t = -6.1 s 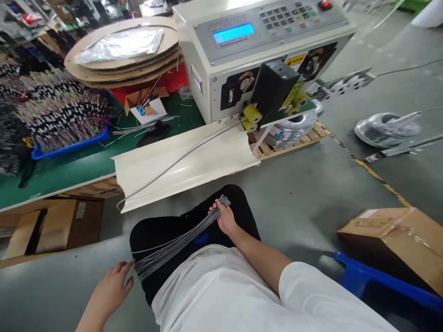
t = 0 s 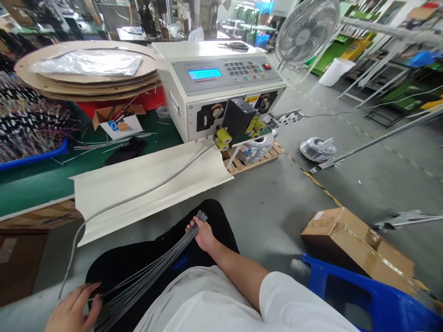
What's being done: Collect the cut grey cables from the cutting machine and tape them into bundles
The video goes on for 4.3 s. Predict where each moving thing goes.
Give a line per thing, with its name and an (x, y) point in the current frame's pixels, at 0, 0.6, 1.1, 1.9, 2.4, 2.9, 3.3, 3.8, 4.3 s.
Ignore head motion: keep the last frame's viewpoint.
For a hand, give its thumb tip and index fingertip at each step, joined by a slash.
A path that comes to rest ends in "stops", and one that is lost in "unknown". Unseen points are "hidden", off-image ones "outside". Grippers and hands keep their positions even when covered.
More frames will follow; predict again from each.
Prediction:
bundle of cut grey cables: (154, 268) (164, 266) (160, 266) (159, 267) (158, 267) (178, 256) (180, 250) (160, 268) (161, 265)
cut grey cable: (132, 198) (153, 212) (138, 291) hidden hidden hidden hidden hidden hidden
cut grey cable: hidden hidden hidden (154, 199) (154, 199) (154, 199) (154, 199) (150, 214) (148, 276)
left hand: (97, 299)/(110, 288) (147, 220)/(149, 211) (136, 297)/(140, 288) (90, 318)/(89, 310) unknown

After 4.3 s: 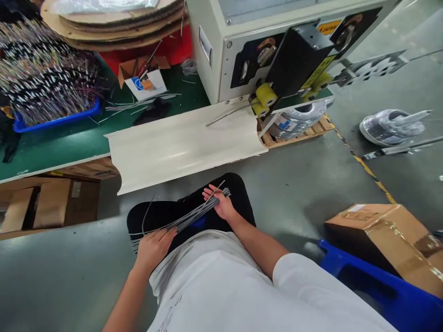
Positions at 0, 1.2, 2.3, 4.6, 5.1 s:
cut grey cable: (232, 113) (232, 113) (161, 203) hidden hidden
cut grey cable: hidden hidden hidden (179, 166) (177, 177)
left hand: (171, 235)/(175, 229) (134, 238)/(137, 232) (152, 209)/(159, 201) unknown

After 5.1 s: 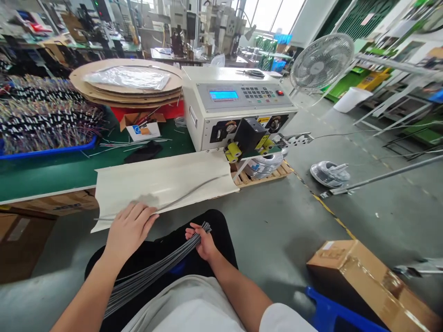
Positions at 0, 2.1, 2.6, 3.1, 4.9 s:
bundle of cut grey cables: (159, 268) (162, 265) (180, 254) (157, 269) (166, 264)
cut grey cable: hidden (164, 194) (164, 194) (146, 262) hidden

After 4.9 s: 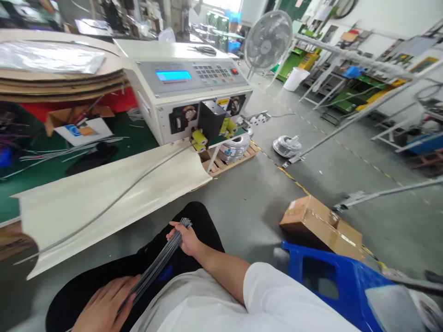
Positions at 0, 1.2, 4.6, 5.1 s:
bundle of cut grey cables: (149, 275) (140, 281) (133, 289) (134, 290)
cut grey cable: (112, 203) (118, 301) hidden hidden
left hand: (127, 299)/(139, 280) (108, 313)/(109, 310) outside/(119, 329) unknown

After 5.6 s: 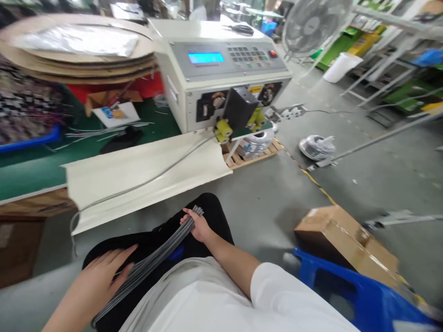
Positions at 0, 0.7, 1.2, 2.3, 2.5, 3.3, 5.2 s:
bundle of cut grey cables: (151, 262) (148, 264) (151, 261) (154, 261) (140, 273) (156, 257) (164, 252)
cut grey cable: (137, 186) (126, 214) (103, 303) hidden hidden hidden hidden
left hand: (131, 262)/(139, 245) (98, 233)/(102, 225) (74, 321)/(94, 305) (152, 271)/(151, 250) (195, 219)/(199, 213) (172, 197)/(165, 178) unknown
right hand: (189, 210)/(184, 210) (188, 212)/(183, 211) (187, 214)/(183, 210) (190, 220)/(192, 221) unknown

